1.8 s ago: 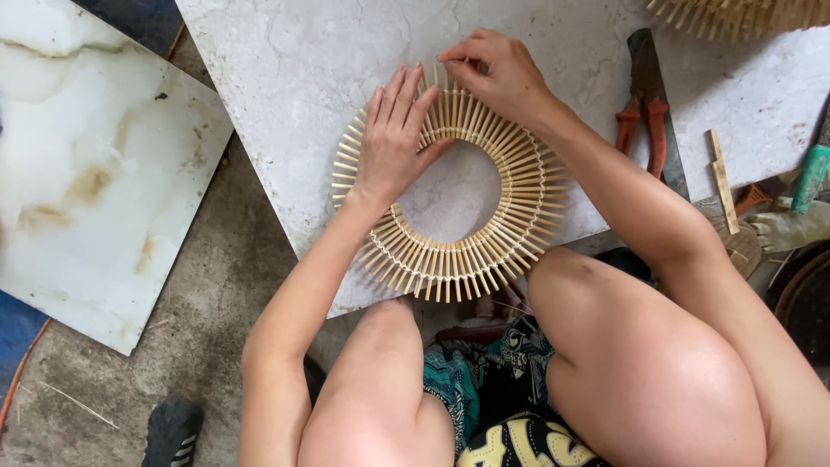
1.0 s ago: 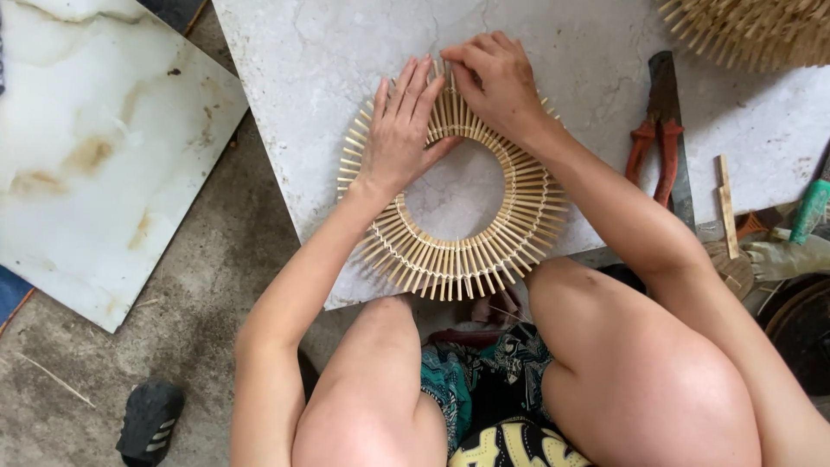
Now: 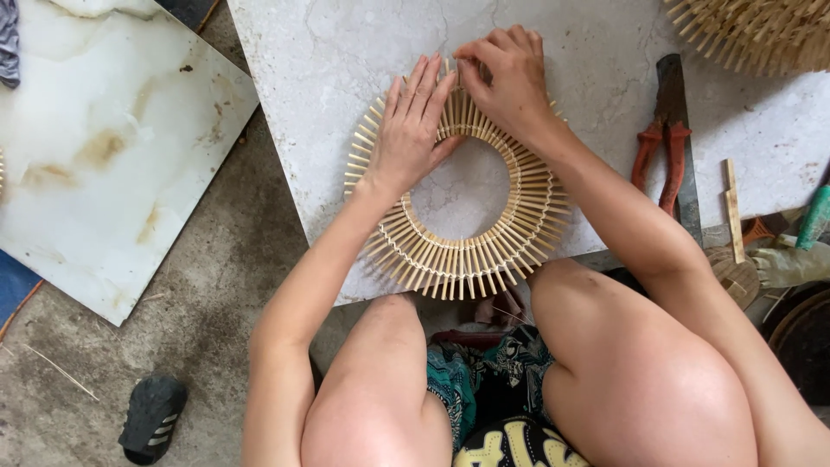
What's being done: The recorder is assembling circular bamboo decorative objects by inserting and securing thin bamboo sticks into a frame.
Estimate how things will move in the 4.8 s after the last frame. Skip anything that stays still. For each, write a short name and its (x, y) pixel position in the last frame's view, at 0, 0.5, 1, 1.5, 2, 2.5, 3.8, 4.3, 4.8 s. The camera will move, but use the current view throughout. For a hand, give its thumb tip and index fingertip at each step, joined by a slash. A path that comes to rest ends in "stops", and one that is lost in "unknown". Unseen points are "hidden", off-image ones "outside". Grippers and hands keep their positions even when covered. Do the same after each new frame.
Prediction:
woven bamboo stick ring: (458, 182) (462, 182) (462, 179) (464, 179) (470, 179) stops
left hand: (461, 143)/(447, 70) (454, 142)/(427, 79) (472, 139)/(460, 79) (469, 137)/(459, 77) (468, 136)/(457, 81) (465, 138)/(457, 82) (463, 134)/(457, 75) (469, 135)/(459, 77) (479, 135)/(476, 76)
right hand: (464, 63)/(462, 55) (439, 67)/(440, 58) (475, 70)/(473, 53) (485, 61)/(481, 54) (461, 63)/(464, 56) (468, 62)/(469, 56) (471, 54)/(470, 46) (472, 56)/(464, 53) (494, 57)/(492, 46)

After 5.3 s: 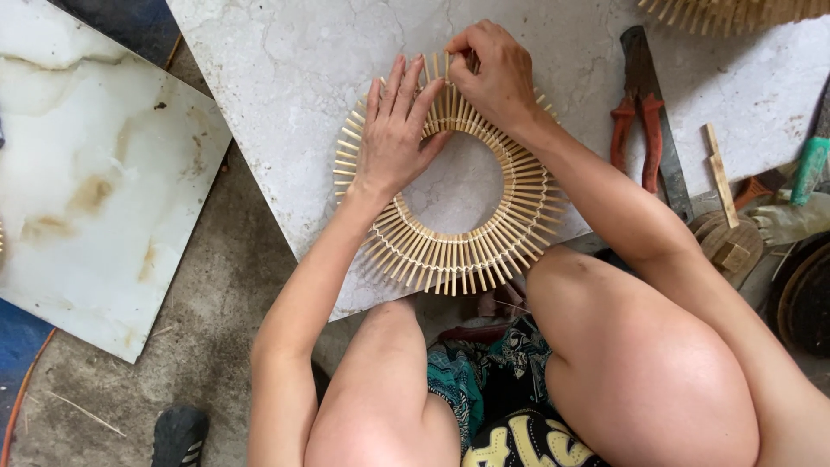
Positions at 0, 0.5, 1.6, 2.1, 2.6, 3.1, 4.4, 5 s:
woven bamboo stick ring: (450, 176) (455, 171) (425, 180) (412, 192) (402, 190) (406, 192) (431, 215) (397, 166)
left hand: (448, 135)/(438, 78) (462, 135)/(461, 73) (378, 223)/(406, 168) (313, 178)/(280, 157) (462, 247)/(448, 166) (466, 243)/(455, 164) (448, 312)/(432, 247) (345, 289)/(331, 269)
right hand: (460, 56)/(457, 52) (498, 58)/(498, 43) outside/(816, 361) (472, 304)/(466, 312) (471, 285)/(458, 293) (484, 286)/(463, 296) (493, 316)/(482, 312) (500, 238)/(498, 215)

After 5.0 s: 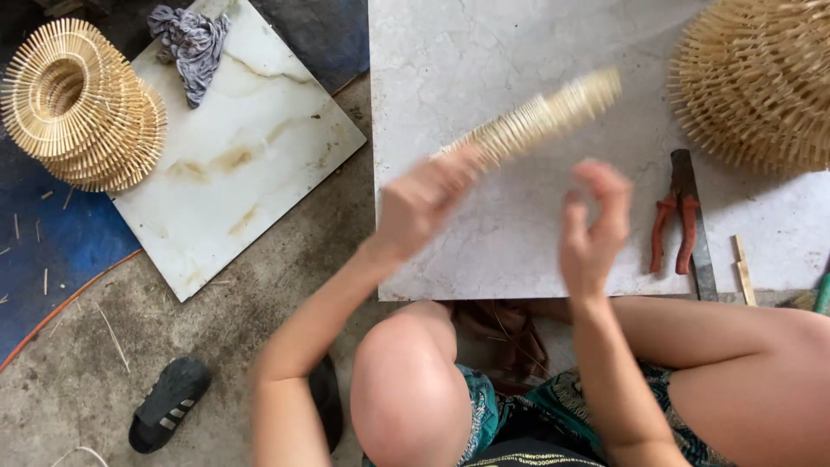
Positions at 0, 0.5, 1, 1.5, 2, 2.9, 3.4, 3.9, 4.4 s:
woven bamboo stick ring: (525, 127) (484, 155) (493, 175) (491, 183) (485, 188) (458, 174) (446, 174) stops
red-handled pliers: (678, 210) (678, 210) (678, 210) (678, 210) (678, 210) (663, 185) (530, 287) (514, 281) (509, 299)
left hand: (469, 185)/(467, 168) (378, 167)/(399, 161) (403, 194)/(410, 189) (402, 202)/(411, 197) (397, 205)/(406, 204) (497, 205)/(492, 179) (460, 222)/(464, 205) (459, 220)/(465, 204) (461, 225)/(469, 210)
right hand: (572, 195)/(577, 171) (594, 176)/(584, 169) (598, 177)/(587, 173) (594, 178)/(584, 174) (584, 185)/(578, 180) (641, 215)/(685, 192) (525, 305)/(524, 291) (510, 301)/(516, 272) (512, 308)/(503, 305)

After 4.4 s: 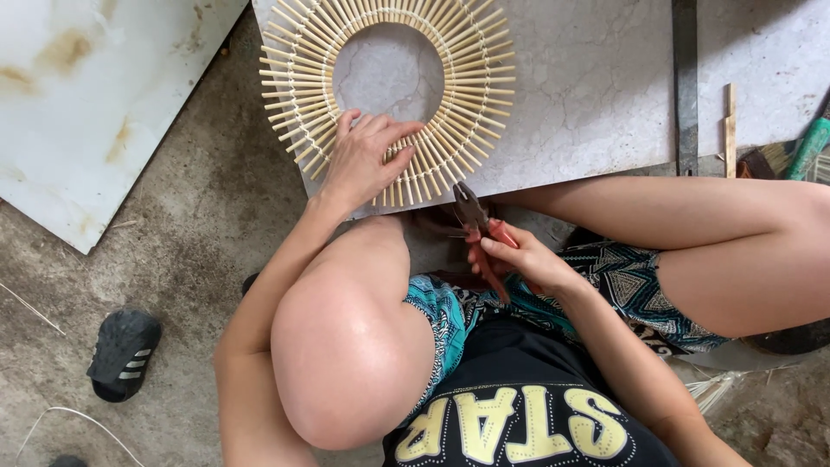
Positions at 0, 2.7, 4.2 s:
red-handled pliers: (482, 236) (576, 193) (576, 193)
stack of bamboo rings: outside outside (1, 161)
left hand: (412, 151)/(419, 128) outside (171, 185)/(187, 176)
right hand: (486, 242)/(474, 235) (504, 159)/(513, 136) (394, 279)/(372, 226)

